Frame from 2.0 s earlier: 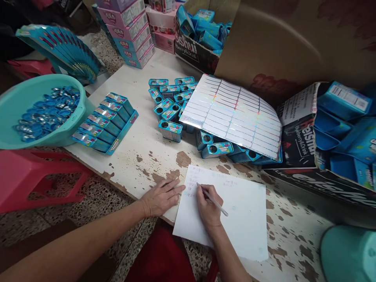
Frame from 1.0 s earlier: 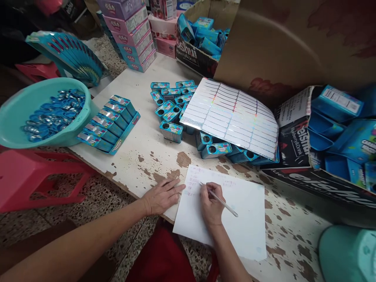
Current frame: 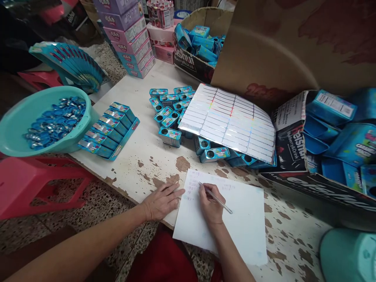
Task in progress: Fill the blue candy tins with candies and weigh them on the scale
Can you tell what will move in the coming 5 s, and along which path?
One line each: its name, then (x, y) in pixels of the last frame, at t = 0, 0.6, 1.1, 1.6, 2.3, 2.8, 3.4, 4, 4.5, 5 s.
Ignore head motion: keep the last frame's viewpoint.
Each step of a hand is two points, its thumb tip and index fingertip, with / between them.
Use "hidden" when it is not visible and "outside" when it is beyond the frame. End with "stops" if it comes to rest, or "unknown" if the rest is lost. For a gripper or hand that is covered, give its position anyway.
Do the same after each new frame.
silver pen: (217, 199) (215, 198) (215, 198) (215, 198) (268, 255) outside outside (274, 231) hidden hidden
white paper with handwritten notes: (225, 217) (225, 217) (225, 217) (225, 217) (225, 217) (225, 217) (225, 217) (222, 220) (214, 216) outside
left hand: (176, 205)/(176, 203) (176, 205)/(177, 202) (176, 205)/(177, 202) (177, 205)/(176, 203) (178, 211)/(181, 210) outside outside (183, 216)/(179, 203) (193, 211)/(189, 211) unknown
right hand: (202, 186)/(203, 187) (201, 185)/(201, 188) (201, 185)/(201, 187) (201, 185)/(201, 188) (237, 239)/(235, 228) outside outside (259, 247)/(247, 248) (260, 225)/(248, 224) unknown

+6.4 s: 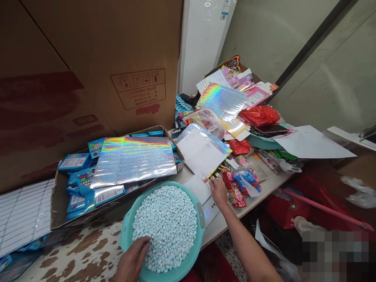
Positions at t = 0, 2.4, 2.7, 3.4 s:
holographic foil sheet: (135, 161) hidden (298, 175) (271, 154)
left hand: (148, 244)/(150, 241) (208, 144)/(212, 141) (205, 143)/(207, 143) (204, 145)/(208, 143)

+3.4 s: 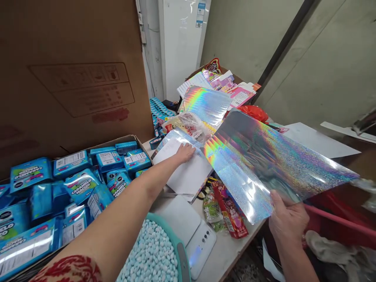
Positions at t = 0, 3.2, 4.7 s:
left hand: (189, 156)/(193, 152) outside unknown

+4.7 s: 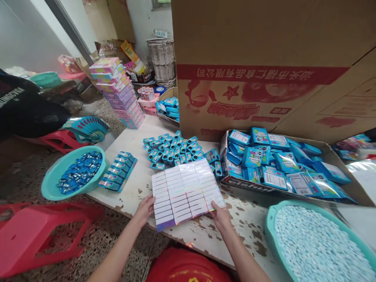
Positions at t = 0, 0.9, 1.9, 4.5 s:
white sheet of strip stickers: (187, 193) (200, 214) (215, 247) hidden
left hand: (159, 198)/(156, 196) (187, 200)/(190, 196) (191, 203)/(199, 195) (106, 168)/(87, 158)
right hand: (210, 201)/(214, 201) (222, 206)/(223, 195) (198, 198)/(194, 205) (185, 217)/(185, 210)

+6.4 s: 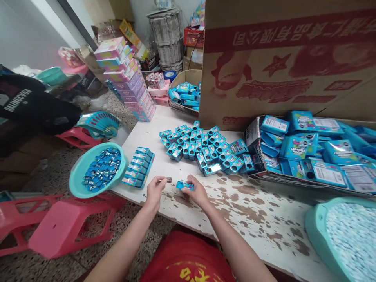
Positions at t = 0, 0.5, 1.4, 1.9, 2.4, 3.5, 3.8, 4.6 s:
blue candy tin: (185, 186) (185, 188) (186, 187) (187, 193) hidden (187, 192) (186, 193) (190, 194)
holographic strip sticker: (167, 180) (169, 182) (173, 178) (172, 184) (182, 190) (182, 194) (186, 193) (190, 193)
left hand: (167, 178)/(164, 178) (167, 178)/(167, 179) (161, 176)/(169, 180) (162, 177)/(166, 183) (165, 188)/(169, 187) (178, 189)/(177, 191) (181, 187)/(181, 189) (188, 201)/(185, 188)
right hand: (183, 188)/(186, 184) (187, 185)/(192, 178) (184, 191)/(190, 179) (182, 195)/(185, 188) (183, 185)/(182, 189) (187, 193)/(188, 200) (192, 192)/(191, 197) (191, 192)/(193, 190)

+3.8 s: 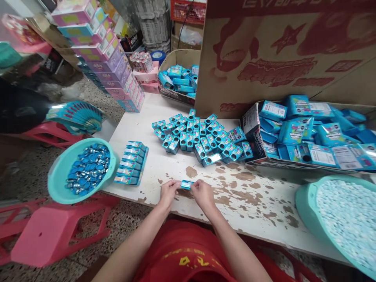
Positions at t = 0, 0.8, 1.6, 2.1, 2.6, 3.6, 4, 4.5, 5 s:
blue candy tin: (187, 186) (190, 186) (163, 157) (160, 159) stops
holographic strip sticker: (186, 185) (189, 185) (162, 156) (159, 158) stops
cluster of blue candy tins: (200, 138) (200, 138) (200, 138) (198, 136) (200, 138) (195, 145) (190, 146) (185, 150) (171, 149)
left hand: (181, 181)/(181, 182) (190, 194)/(184, 180) (179, 164)/(176, 155) (252, 135)/(243, 133) (241, 133)/(235, 133) (218, 124)/(205, 128) (197, 112)/(190, 111) (183, 118)/(179, 115) (166, 115)/(162, 112)
right hand: (193, 185)/(192, 189) (192, 184)/(193, 182) (236, 155)/(248, 155) (242, 155)/(244, 155) (239, 154)/(238, 153) (221, 132)/(219, 127) (210, 133)/(206, 127) (200, 131)/(199, 128) (179, 124)/(180, 121)

